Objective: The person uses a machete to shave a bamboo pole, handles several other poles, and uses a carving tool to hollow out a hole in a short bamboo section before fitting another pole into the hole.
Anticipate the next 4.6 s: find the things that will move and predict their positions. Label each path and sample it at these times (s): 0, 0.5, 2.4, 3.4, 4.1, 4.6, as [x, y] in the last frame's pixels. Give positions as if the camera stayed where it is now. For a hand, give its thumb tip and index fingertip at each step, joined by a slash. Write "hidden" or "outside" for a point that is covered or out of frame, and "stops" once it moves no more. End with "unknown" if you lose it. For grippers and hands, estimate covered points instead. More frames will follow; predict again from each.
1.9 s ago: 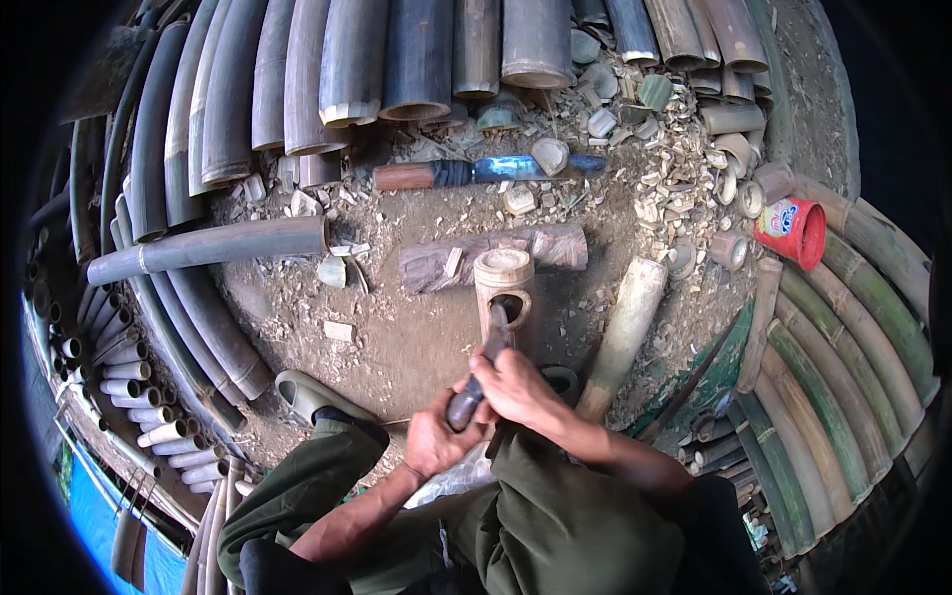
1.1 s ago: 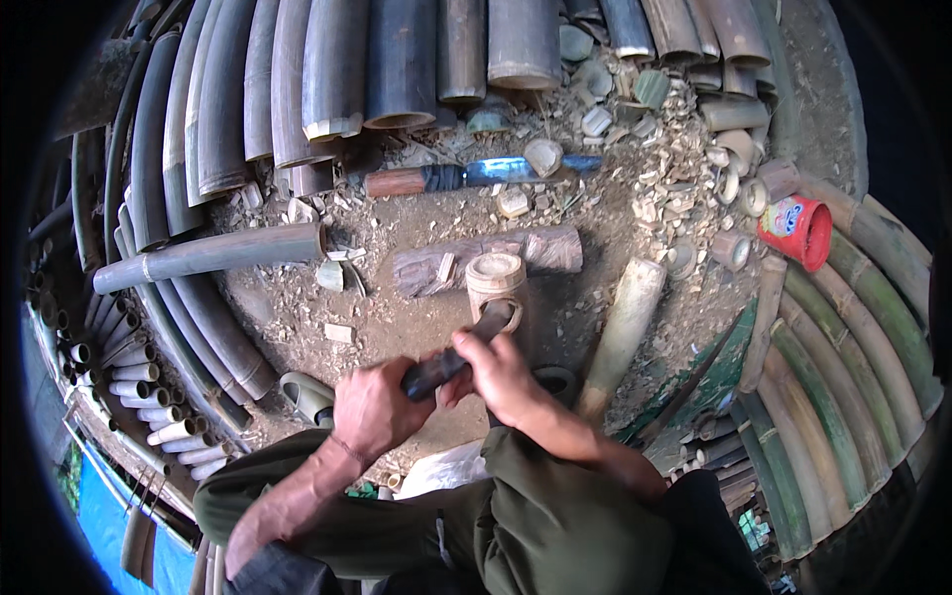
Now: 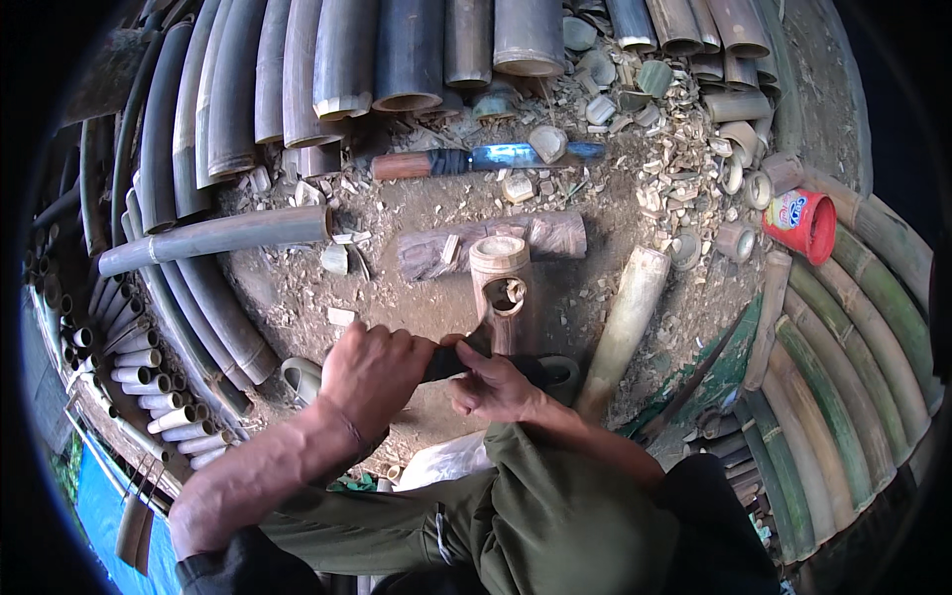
curved carving knife with dark handle: [451, 358] [524, 351] [531, 301] [505, 337] [532, 342] [480, 349]
left hand: [406, 364]/[417, 342] [538, 394]/[505, 344] [517, 287]/[532, 302] [499, 319]/[502, 336] [521, 318]/[547, 314] [482, 321]/[472, 344]
right hand: [466, 344]/[444, 346] [517, 319]/[514, 340] [534, 312]/[533, 291] [502, 358]/[508, 334] [557, 356]/[548, 335] [470, 374]/[481, 327]

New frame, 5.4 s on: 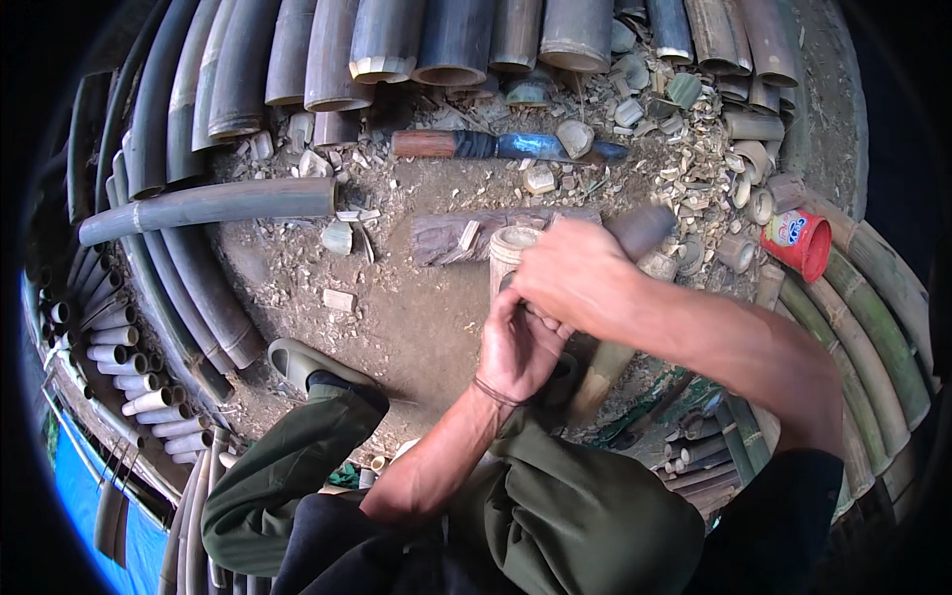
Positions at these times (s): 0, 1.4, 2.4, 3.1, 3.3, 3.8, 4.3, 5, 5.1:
curved carving knife with dark handle: [595, 250] [541, 290] [489, 348] [506, 360] [549, 347] [508, 292] [536, 368] [593, 276] [591, 271]
left hand: [517, 276]/[551, 276] [539, 300]/[531, 300] [438, 366]/[446, 348] [477, 397]/[476, 366] [552, 398]/[533, 352] [469, 308]/[460, 295] [525, 405]/[491, 388] [576, 260]/[592, 277] [566, 257]/[585, 267]
right hand: [552, 303]/[563, 289] [563, 296]/[533, 280] [512, 335]/[489, 335] [522, 338]/[508, 344] [543, 323]/[535, 335] [527, 284]/[511, 276] [553, 365]/[532, 350] [610, 287]/[608, 285] [604, 281]/[606, 288]

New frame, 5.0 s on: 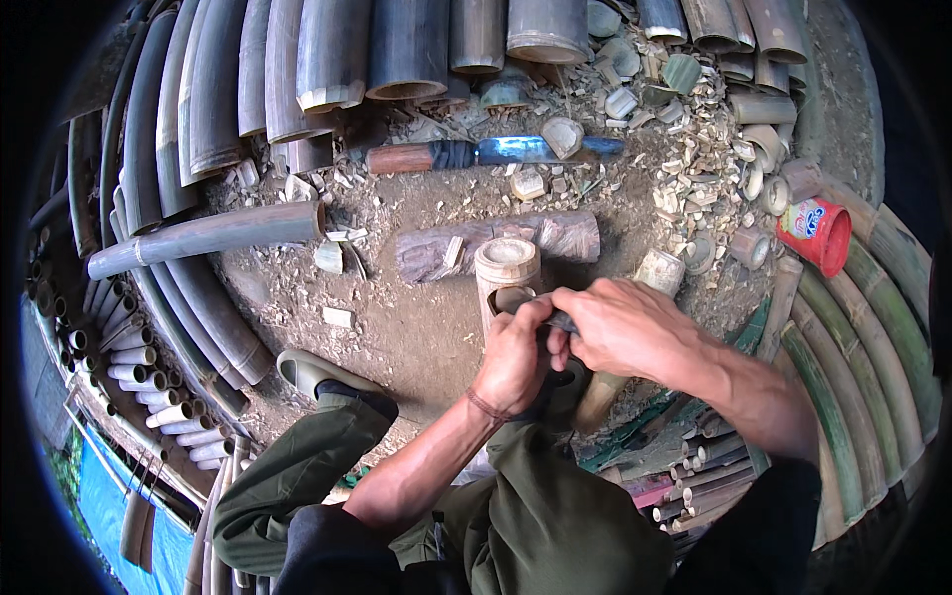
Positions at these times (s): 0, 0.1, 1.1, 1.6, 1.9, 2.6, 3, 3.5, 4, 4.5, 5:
curved carving knife with dark handle: [562, 320] [557, 316] [535, 378] [534, 381] [564, 376] [495, 374] [534, 347] [540, 357] [458, 378] [515, 341] [443, 375]
left hand: [544, 301]/[562, 319] [530, 301]/[551, 311] [528, 347]/[526, 364] [536, 356]/[555, 356] [549, 347]/[583, 343] [498, 349]/[486, 360] [534, 332]/[552, 349] [486, 373]/[534, 376] [447, 422]/[431, 389] [477, 352]/[466, 344] [399, 393]/[407, 372]
right hand: [579, 334]/[578, 329] [569, 330]/[573, 336] [530, 402]/[535, 365] [554, 408]/[553, 380] [583, 391]/[582, 362] [481, 400]/[497, 358] [552, 366]/[549, 341] [530, 374]/[547, 368] [457, 358]/[451, 377] [551, 323]/[524, 315] [481, 366]/[459, 364]

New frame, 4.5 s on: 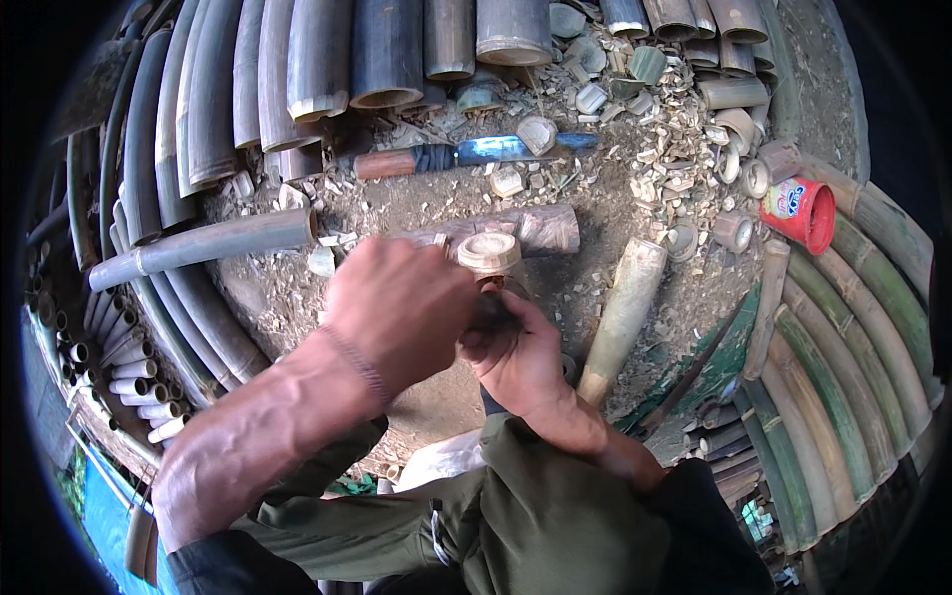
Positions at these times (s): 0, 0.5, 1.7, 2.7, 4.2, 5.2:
curved carving knife with dark handle: [479, 309] [420, 354] [472, 387] [437, 331] [520, 341] [524, 248]
left hand: [442, 318]/[431, 311] [379, 373]/[386, 353] [432, 396]/[434, 381] [418, 357]/[413, 337] [508, 319]/[514, 351] [466, 324]/[511, 328]
right hand: [515, 294]/[488, 288] [455, 343]/[435, 344] [485, 374]/[472, 366] [435, 329]/[433, 322] [517, 357]/[524, 338] [491, 306]/[501, 298]

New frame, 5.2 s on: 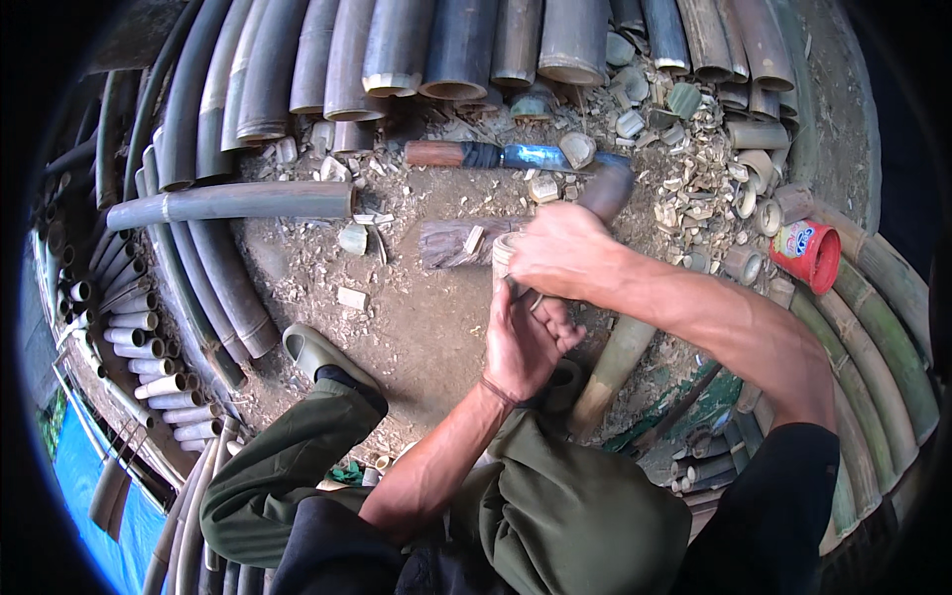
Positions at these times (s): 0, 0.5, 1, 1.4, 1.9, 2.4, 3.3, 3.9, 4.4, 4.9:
curved carving knife with dark handle: [576, 231] [555, 340] [629, 281] [627, 277] [623, 315] [542, 382] [544, 393] [537, 362] [610, 264] [596, 273]
left hand: [516, 289]/[556, 298] [564, 445]/[546, 398] [510, 350]/[483, 326] [535, 342]/[506, 310] [528, 347]/[514, 303] [537, 343]/[513, 304] [516, 357]/[506, 306] [513, 328]/[496, 304] [524, 322]/[504, 308] [476, 367]/[449, 335]
right hand: [540, 277]/[549, 272] [618, 421]/[634, 392] [595, 354]/[601, 339] [587, 330]/[592, 320] [582, 364]/[585, 353] [525, 424]/[523, 415] [522, 437]/[515, 424] [511, 402]/[512, 396] [562, 299]/[568, 295] [536, 330]/[541, 321]

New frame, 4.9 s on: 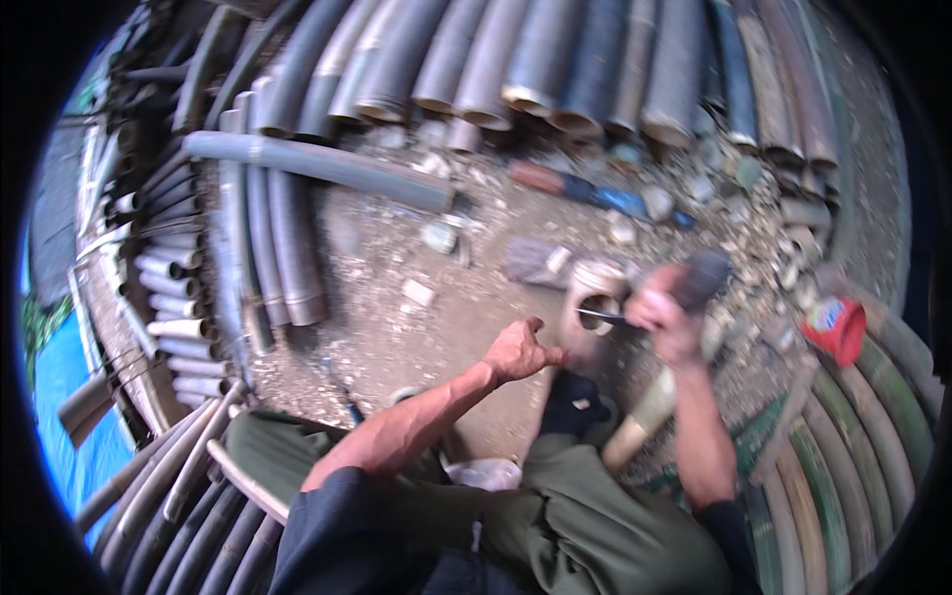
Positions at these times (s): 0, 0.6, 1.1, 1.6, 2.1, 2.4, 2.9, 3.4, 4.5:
curved carving knife with dark handle: [666, 297] [723, 272] [726, 277] [726, 277] [726, 277] [726, 277] [726, 277] [726, 277] hidden
grey bamboo pole with pale node ring: [318, 164] [313, 179] [348, 306] [470, 140] [404, 84] [305, 193] [295, 183] stops
long grey-brown bamboo pole with whittled end: [546, 48] [546, 48] [546, 48] [546, 48] [546, 48] [546, 48] outside outside hidden
left hand: [563, 347]/[537, 318] [339, 213]/[353, 176] [310, 408]/[300, 387] unknown
right hand: [651, 294]/[656, 288] [724, 312]/[752, 285] [386, 525]/[395, 468] [629, 480]/[677, 475] [617, 477]/[655, 472] [615, 455]/[655, 453] [622, 444]/[655, 443] [616, 463]/[655, 462] [610, 504]/[640, 487]

